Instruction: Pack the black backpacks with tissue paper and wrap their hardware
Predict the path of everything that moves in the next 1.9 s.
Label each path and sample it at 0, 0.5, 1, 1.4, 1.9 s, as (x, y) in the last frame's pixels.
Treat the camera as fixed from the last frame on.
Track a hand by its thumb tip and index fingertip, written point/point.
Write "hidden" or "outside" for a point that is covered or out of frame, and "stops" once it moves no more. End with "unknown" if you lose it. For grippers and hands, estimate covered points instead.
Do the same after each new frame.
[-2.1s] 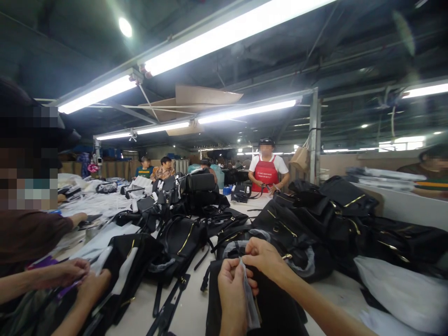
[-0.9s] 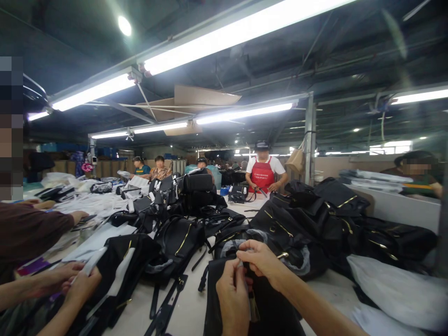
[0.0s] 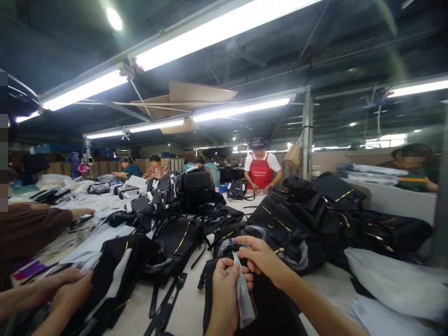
black backpack with gold buckle: (258, 301) (256, 297) (252, 295) (246, 296) (246, 294)
white tissue paper wrap: (243, 293) (229, 270) (229, 270) (229, 269) (222, 266)
left hand: (240, 258)/(233, 265) (220, 269)/(216, 267) unknown
right hand: (240, 250)/(235, 241) (279, 244)/(278, 248) (270, 262)/(272, 253) (245, 274)/(238, 278) (233, 289)/(224, 288)

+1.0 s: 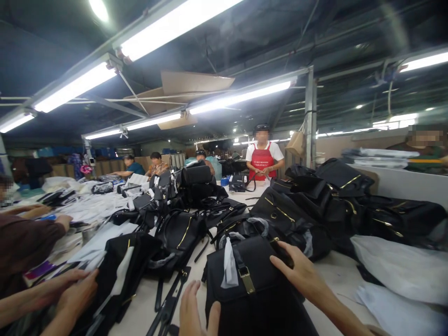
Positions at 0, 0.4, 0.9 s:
right hand: (272, 255)/(274, 245) (246, 268)/(239, 273) (234, 282)/(225, 282)

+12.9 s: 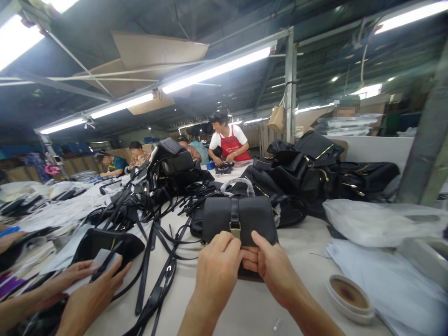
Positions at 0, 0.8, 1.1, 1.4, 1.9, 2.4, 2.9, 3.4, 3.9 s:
black backpack with gold buckle: (239, 233) (240, 234) (239, 234) (240, 236) (240, 237) (241, 240) stops
left hand: (237, 248)/(241, 253) (222, 236)/(225, 245) (220, 240)/(221, 251) (229, 251)/(235, 252) (224, 247)/(230, 256) (219, 249)/(223, 259) (205, 236)/(210, 246) (225, 250)/(226, 258) (198, 219)/(204, 227)
right hand: (248, 231)/(237, 231) (244, 233)/(234, 237) (244, 232)/(234, 235) (243, 235)/(231, 242) (239, 240)/(228, 245) (242, 242)/(230, 246) (244, 247)/(230, 251) (244, 251)/(232, 252) (242, 252)/(235, 264)

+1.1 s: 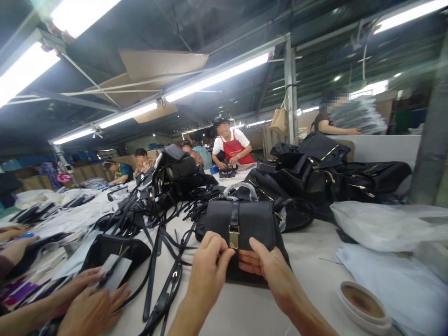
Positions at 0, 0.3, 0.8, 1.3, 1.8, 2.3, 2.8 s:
black backpack with gold buckle: (244, 239) (244, 241) (244, 242) (245, 245) stops
left hand: (224, 244)/(225, 255) (233, 256)/(240, 257) (229, 252)/(235, 261) (223, 254)/(227, 264) (210, 241)/(215, 251) (229, 255)/(231, 263) (203, 224)/(208, 232)
right hand: (248, 237)/(238, 240) (247, 240)/(236, 247) (243, 245)/(233, 250) (246, 246)/(235, 251) (248, 252)/(235, 256) (249, 256)/(237, 257) (247, 257)/(241, 269)

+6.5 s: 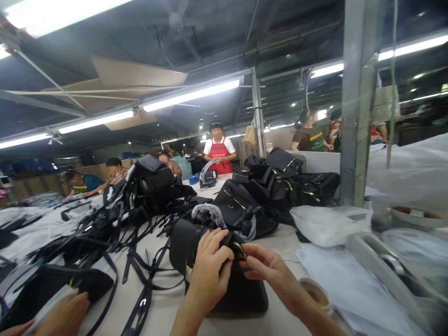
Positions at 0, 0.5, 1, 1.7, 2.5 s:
left hand: (225, 261)/(234, 263) (237, 262)/(246, 256) (247, 260)/(254, 255) (249, 260)/(253, 265) (244, 262)/(251, 268)
right hand: (247, 254)/(241, 248) (260, 254)/(261, 252) (253, 267)/(254, 265) (253, 272)/(259, 275) (259, 270)/(257, 271)

